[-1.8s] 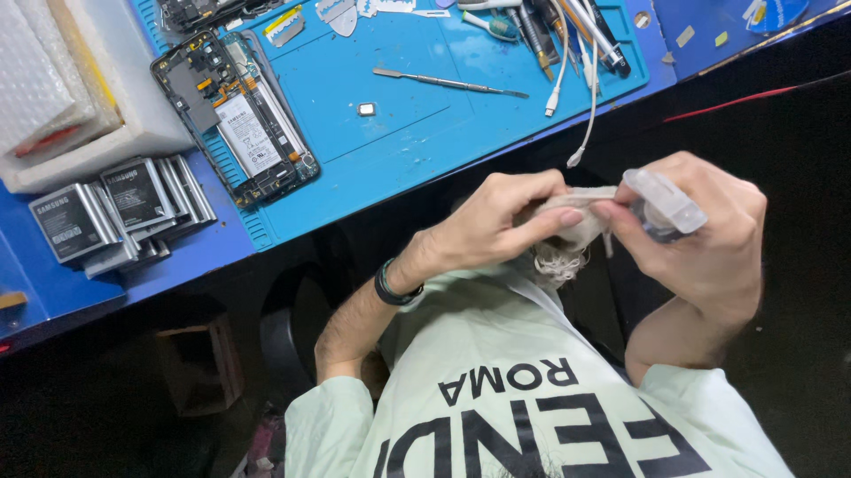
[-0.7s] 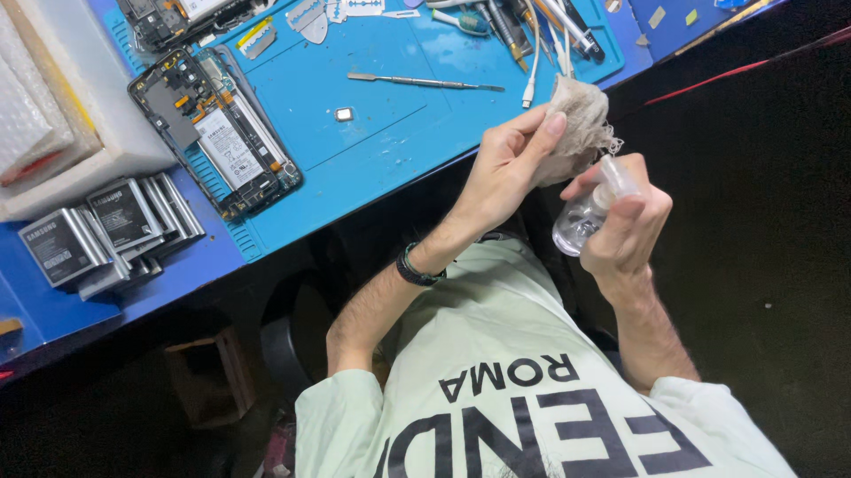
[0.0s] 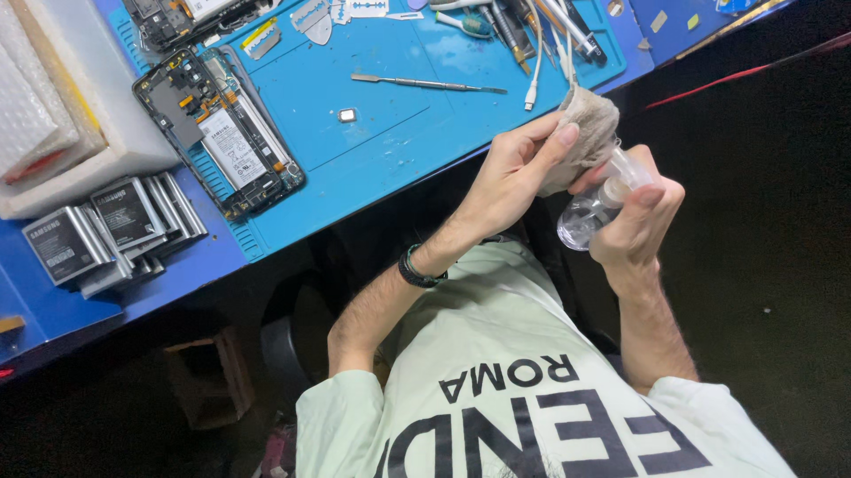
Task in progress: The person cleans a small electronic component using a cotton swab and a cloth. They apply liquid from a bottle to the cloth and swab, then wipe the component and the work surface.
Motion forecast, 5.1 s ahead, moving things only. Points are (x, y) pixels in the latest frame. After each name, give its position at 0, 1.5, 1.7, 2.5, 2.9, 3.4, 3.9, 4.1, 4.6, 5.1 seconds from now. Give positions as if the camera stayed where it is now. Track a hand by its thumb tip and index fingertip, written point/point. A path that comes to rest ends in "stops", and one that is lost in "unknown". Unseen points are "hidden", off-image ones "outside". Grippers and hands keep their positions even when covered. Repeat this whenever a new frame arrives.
beige cleaning cloth: (580, 137) (522, 160) (507, 164) (468, 188) (412, 183) (390, 165) (384, 144) (398, 139) (432, 134) (424, 131)
clear plastic spray bottle: (601, 203) hidden outside stops
metal spudger tool: (428, 84) (428, 84) (428, 84) (428, 84) (412, 84) (482, 108) (480, 155) (546, 68) (510, 61) (531, 122)
left hand: (573, 135)/(601, 120) (511, 143)/(541, 132) (491, 139)/(519, 127) (453, 185)/(458, 184) (403, 167)/(397, 198) (354, 140)/(375, 165) (350, 122)/(362, 166) (358, 119)/(365, 163) (392, 132)/(400, 105) (423, 121)/(416, 112)

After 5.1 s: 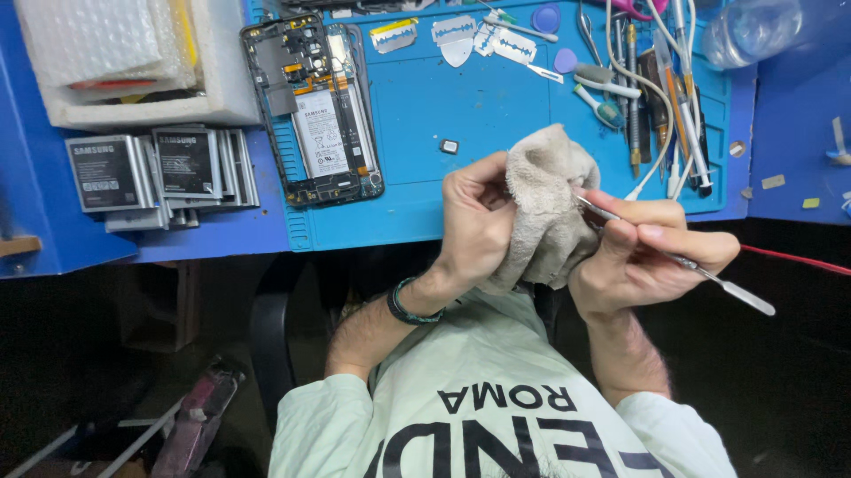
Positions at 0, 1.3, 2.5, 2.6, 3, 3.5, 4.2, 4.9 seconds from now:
beige cleaning cloth: (548, 206) (510, 207) (527, 174) (528, 178) (524, 161) (527, 149) (548, 152) (557, 162)
metal spudger tool: (673, 255) (544, 168) (559, 167) (558, 167) hidden hidden hidden (581, 147)
left hand: (550, 195)/(548, 185) (499, 171)/(507, 176) (536, 172)/(536, 166) (538, 166)/(538, 160) (523, 143)/(528, 134) (527, 134)/(534, 134) (553, 147)/(561, 149) (552, 145)/(561, 147)
right hand: (627, 225)/(664, 240) (545, 177)/(551, 176) (557, 207)/(534, 218) (556, 201)/(531, 211) (541, 185)/(514, 188) (549, 181)/(523, 186) (575, 183)/(551, 195) (580, 180)/(556, 183)

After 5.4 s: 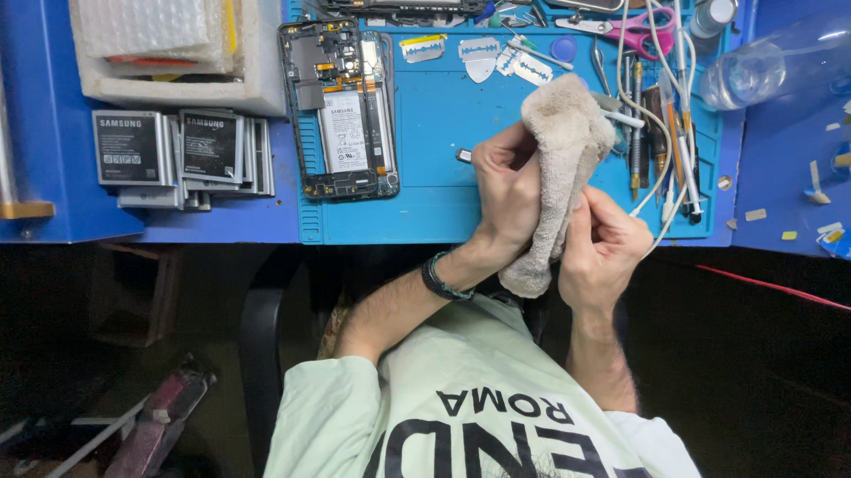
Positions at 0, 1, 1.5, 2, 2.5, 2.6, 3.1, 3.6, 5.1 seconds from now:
beige cleaning cloth: (561, 166) (547, 170) (560, 185) (565, 169) (565, 182) (572, 183) (571, 191) (584, 200) (551, 173)
metal spudger tool: (597, 183) (621, 207) (614, 200) (608, 193) (601, 185) (600, 166) hidden hidden hidden
left hand: (559, 156)/(569, 155) (558, 164)/(562, 161) (568, 180)/(568, 176) (558, 150)/(572, 157) (568, 163)/(569, 141) (570, 174)/(582, 158) (567, 158)/(585, 157) (581, 176)/(600, 178) (531, 149)/(549, 160)
right hand: (581, 202)/(559, 208) (614, 223)/(582, 208) (605, 199)/(582, 234) (588, 218)/(563, 209) (607, 207)/(593, 190) (609, 198)/(596, 186) (591, 211)/(576, 201) (602, 212)/(582, 210) (558, 198)/(545, 184)

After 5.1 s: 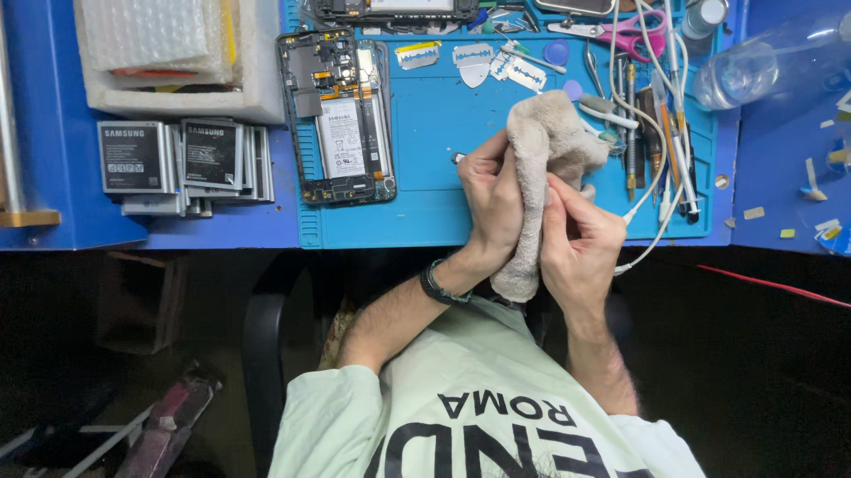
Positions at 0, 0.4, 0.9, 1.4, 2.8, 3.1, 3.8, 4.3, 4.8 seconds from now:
beige cleaning cloth: (545, 173) (559, 181) (559, 178) (553, 175) (558, 173) (559, 170) (550, 171) (572, 194) (571, 182)
metal spudger tool: hidden (549, 130) hidden hidden hidden hidden (604, 188) (643, 203) (680, 217)
left hand: (525, 150)/(543, 161) (535, 159)/(552, 169) (537, 150)/(555, 162) (533, 152)/(552, 165) (543, 149)/(561, 149) (539, 150)/(558, 158) (520, 146)/(537, 159) (565, 174)/(576, 167) (564, 154)/(573, 145)
right hand: (552, 198)/(539, 184) (563, 198)/(548, 186) (563, 202)/(553, 185) (562, 203)/(550, 188) (567, 201)/(556, 187) (567, 202)/(555, 189) (600, 204)/(600, 186) (583, 208)/(585, 200) (572, 211)/(576, 198)

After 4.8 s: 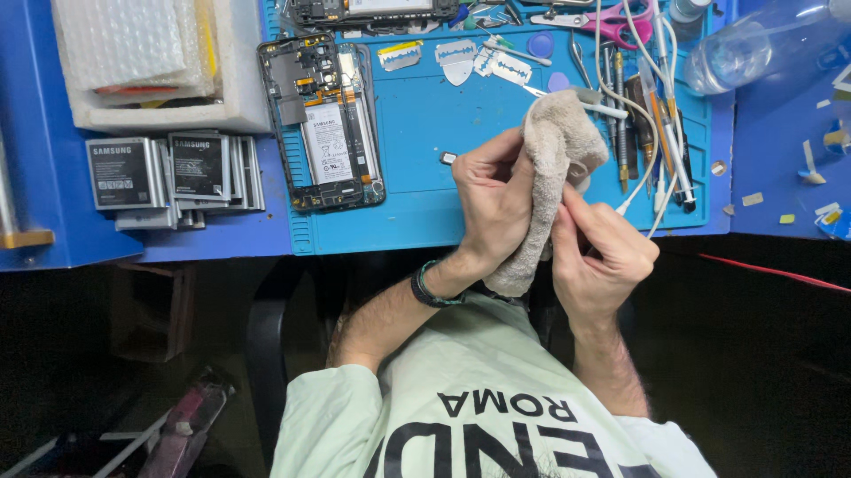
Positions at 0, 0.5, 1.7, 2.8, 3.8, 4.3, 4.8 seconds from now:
beige cleaning cloth: (552, 175) (543, 183) (773, 102) (680, 128) stops
metal spudger tool: (667, 206) (705, 219) hidden (609, 229) (602, 176) (505, 125) (563, 32)
small black square phone speaker component: (448, 158) (448, 158) (448, 158) (448, 158) (449, 148) (469, 150) (501, 83)
left hand: (546, 147)/(555, 137) (540, 157)/(556, 151) (701, 288)/(727, 249) (517, 223)/(515, 227) (451, 152)/(445, 152) (466, 145)/(448, 147) (482, 90)/(452, 11)
right hand: (557, 204)/(560, 191) (695, 228)/(702, 225) (800, 130)/(839, 74) (665, 221)/(694, 216) (546, 162)/(530, 152) (475, 153)/(469, 147) (520, 70)/(517, 94)

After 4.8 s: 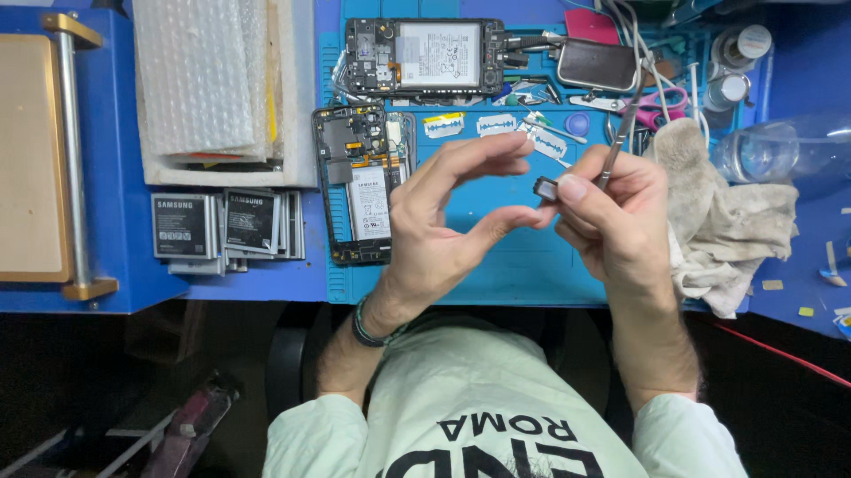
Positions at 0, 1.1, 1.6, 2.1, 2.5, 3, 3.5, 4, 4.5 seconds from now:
metal spudger tool: (612, 159) (617, 113) (641, 188) (682, 212) (662, 217) (656, 222) (643, 221) (639, 216) (647, 221)
small black square phone speaker component: (547, 189) (538, 199) (536, 206) (532, 199) (526, 191) (526, 186) stops
left hand: (539, 222)/(517, 150) (519, 205)/(529, 178) (524, 210)/(519, 193) (518, 205)/(510, 190) (520, 204)/(500, 189) (528, 203)/(499, 185) (526, 204)/(496, 186) (526, 200)/(499, 182) (526, 198)/(501, 181)
right hand: (569, 188)/(563, 204) (556, 189)/(557, 202) (721, 182)/(639, 189) (695, 216)/(707, 185) (643, 200)/(681, 232) (589, 187)/(630, 209) (579, 193)/(627, 207) (577, 189)/(628, 200) (585, 187)/(591, 206)

